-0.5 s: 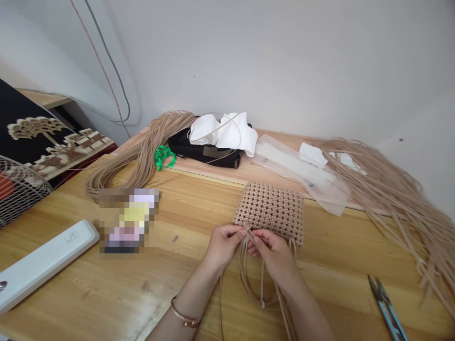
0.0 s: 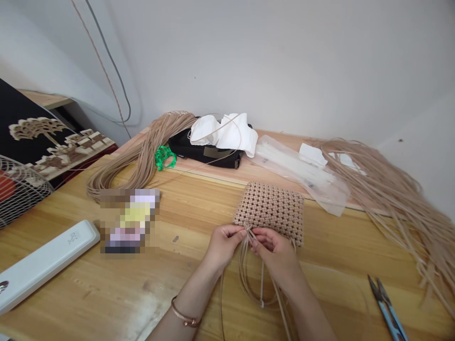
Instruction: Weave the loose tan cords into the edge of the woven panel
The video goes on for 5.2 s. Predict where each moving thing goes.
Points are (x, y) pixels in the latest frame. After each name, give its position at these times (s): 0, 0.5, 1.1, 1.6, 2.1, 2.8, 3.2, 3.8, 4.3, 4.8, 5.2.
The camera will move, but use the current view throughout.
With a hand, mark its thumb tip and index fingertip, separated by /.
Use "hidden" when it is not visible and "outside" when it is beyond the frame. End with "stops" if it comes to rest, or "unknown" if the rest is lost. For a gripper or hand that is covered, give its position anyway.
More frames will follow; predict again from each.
left hand: (251, 231)/(255, 233) (251, 232)/(252, 232) (250, 232)/(251, 232) (251, 232)/(251, 231) (250, 232)/(252, 230) (250, 231)/(253, 232) (247, 232)/(252, 238) (247, 233)/(249, 244) (249, 233)/(251, 240) stops

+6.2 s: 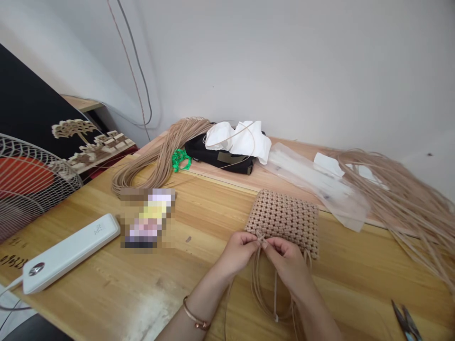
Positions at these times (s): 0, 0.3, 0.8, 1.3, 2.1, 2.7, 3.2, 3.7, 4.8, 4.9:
left hand: (264, 241)/(259, 251) (268, 239)/(263, 251) (270, 239)/(258, 255) (268, 240)/(265, 254) (268, 240)/(266, 252) (269, 239)/(267, 253) (269, 240)/(267, 255) (270, 240)/(266, 255) (270, 241)/(267, 258) (269, 242)/(269, 258)
right hand: (263, 242)/(258, 247) (264, 242)/(258, 247) (263, 245)/(261, 248) (269, 248)/(266, 250) (271, 254)/(269, 252) (270, 248)/(265, 248) (272, 249)/(267, 247) (272, 249)/(269, 248) (278, 256)/(271, 240) (278, 261)/(271, 241)

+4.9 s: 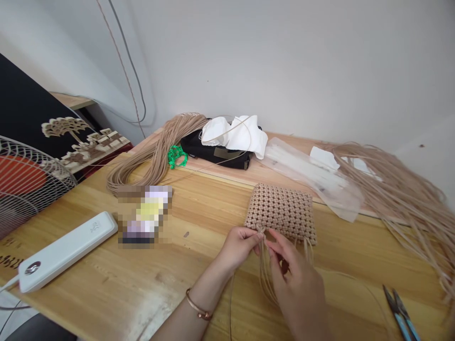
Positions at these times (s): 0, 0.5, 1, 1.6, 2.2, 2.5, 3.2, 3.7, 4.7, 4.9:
bunch of tan working cords: (265, 271) (273, 255) (268, 250) (268, 277) (271, 276) stops
left hand: (266, 234)/(266, 249) (266, 233)/(266, 243) (266, 232)/(265, 244) (266, 232)/(254, 248) (267, 231)/(259, 247) (267, 232)/(258, 247) (269, 239)/(264, 254) (267, 234)/(254, 247) stops
right hand: (274, 251)/(267, 233) (262, 279)/(246, 255) (261, 268)/(252, 257) (260, 241)/(256, 235) (259, 239)/(256, 237) (257, 242)/(255, 237) (261, 239)/(258, 239) (264, 239)/(264, 241) stops

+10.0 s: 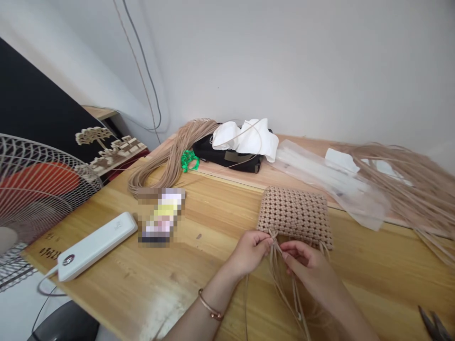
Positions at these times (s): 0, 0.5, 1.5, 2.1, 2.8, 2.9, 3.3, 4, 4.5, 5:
right hand: (281, 254)/(279, 250) (279, 255)/(278, 251) (281, 258)/(280, 254) (293, 254)/(283, 251) (284, 248)/(279, 249) (285, 247)/(278, 248) (272, 249)/(267, 252) (270, 250)/(268, 249) (271, 249)/(270, 251) (273, 248)/(272, 252)

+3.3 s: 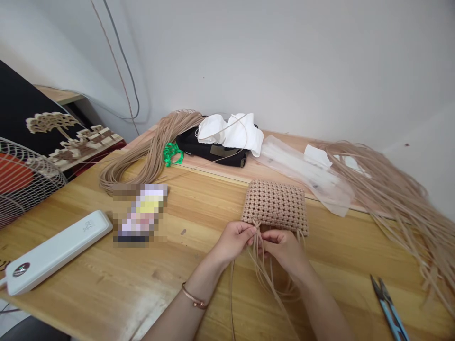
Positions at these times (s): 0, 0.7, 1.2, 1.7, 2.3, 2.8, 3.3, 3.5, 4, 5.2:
right hand: (256, 239)/(251, 242) (254, 240)/(252, 239) (255, 239)/(254, 241) (257, 238)/(255, 242) (259, 235)/(260, 236) (258, 236)/(257, 237) (258, 239)/(257, 239) (258, 239)/(256, 239) (259, 238)/(257, 236) (253, 237)/(251, 236)

